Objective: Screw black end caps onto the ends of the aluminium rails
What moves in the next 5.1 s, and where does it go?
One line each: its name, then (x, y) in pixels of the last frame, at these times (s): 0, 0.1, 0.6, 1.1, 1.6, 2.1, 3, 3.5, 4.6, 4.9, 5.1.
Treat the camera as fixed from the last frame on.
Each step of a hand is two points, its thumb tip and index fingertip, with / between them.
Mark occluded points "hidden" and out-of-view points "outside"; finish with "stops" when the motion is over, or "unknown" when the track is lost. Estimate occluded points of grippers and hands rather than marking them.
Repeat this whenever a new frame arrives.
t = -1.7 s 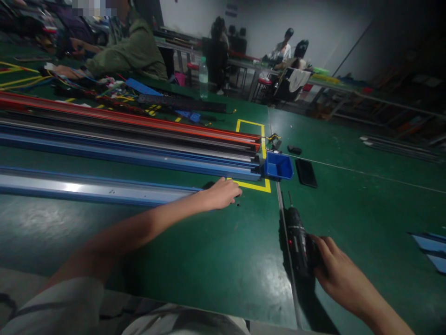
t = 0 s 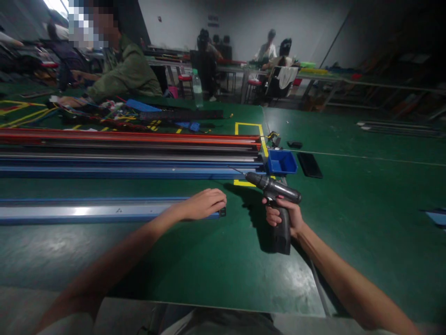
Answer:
black cordless drill: (279, 201) (278, 201) (279, 207) (278, 207) (276, 207) (280, 210) (294, 216) (293, 220) stops
blue aluminium rail with black end cap: (113, 211) (113, 211) (113, 211) (113, 211) (113, 211) (113, 211) (118, 209) (121, 209) (123, 209) stops
small screw: hidden hidden hidden (224, 182) (224, 186) (225, 190) (228, 204) (226, 212) hidden hidden hidden
left hand: (226, 205)/(224, 208) (226, 201)/(225, 203) (219, 182)/(216, 177) (219, 181)/(215, 182) (218, 182)/(215, 183) (221, 189)/(220, 187) (220, 220)/(225, 192) (219, 220)/(225, 196) (221, 219)/(226, 200) stops
right hand: (275, 199)/(264, 201) (274, 204)/(263, 204) (282, 216)/(267, 212) (279, 211)/(265, 215) (276, 212)/(263, 215) (280, 217)/(267, 220) (296, 221)/(284, 227) (292, 226)/(283, 233) (290, 228)/(279, 235) stops

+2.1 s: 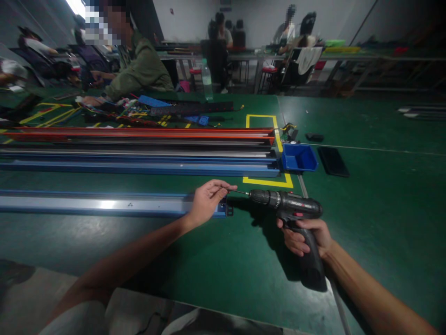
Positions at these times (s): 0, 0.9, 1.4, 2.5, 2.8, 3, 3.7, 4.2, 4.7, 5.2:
black cordless drill: (295, 214) (313, 222) (312, 226) (309, 228) stops
blue aluminium rail with black end cap: (123, 205) (131, 204) (135, 204) (137, 204) stops
small screw: (233, 190) (237, 204) (234, 212) hidden hidden hidden hidden hidden hidden hidden
left hand: (229, 189)/(228, 186) (228, 220)/(234, 191) (227, 220)/(234, 195) (228, 220)/(235, 199) (228, 219)/(234, 199) (229, 219)/(234, 200) (226, 219)/(230, 206) stops
right hand: (296, 223)/(280, 225) (315, 229)/(300, 234) (311, 234)/(298, 240) (308, 237)/(294, 243) (308, 236)/(293, 243) (307, 237)/(293, 243) (309, 244)/(292, 244) (306, 243)/(293, 245) stops

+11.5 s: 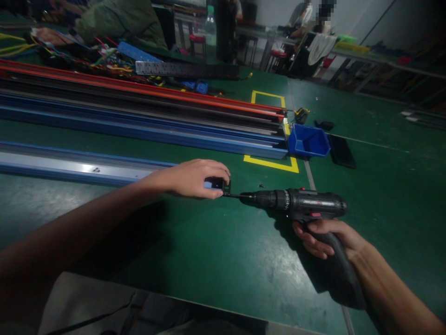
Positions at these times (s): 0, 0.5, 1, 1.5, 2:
left hand: (221, 193)/(227, 187) (220, 193)/(227, 188) (220, 193)/(227, 188) (220, 193)/(227, 188) (225, 183)/(229, 187)

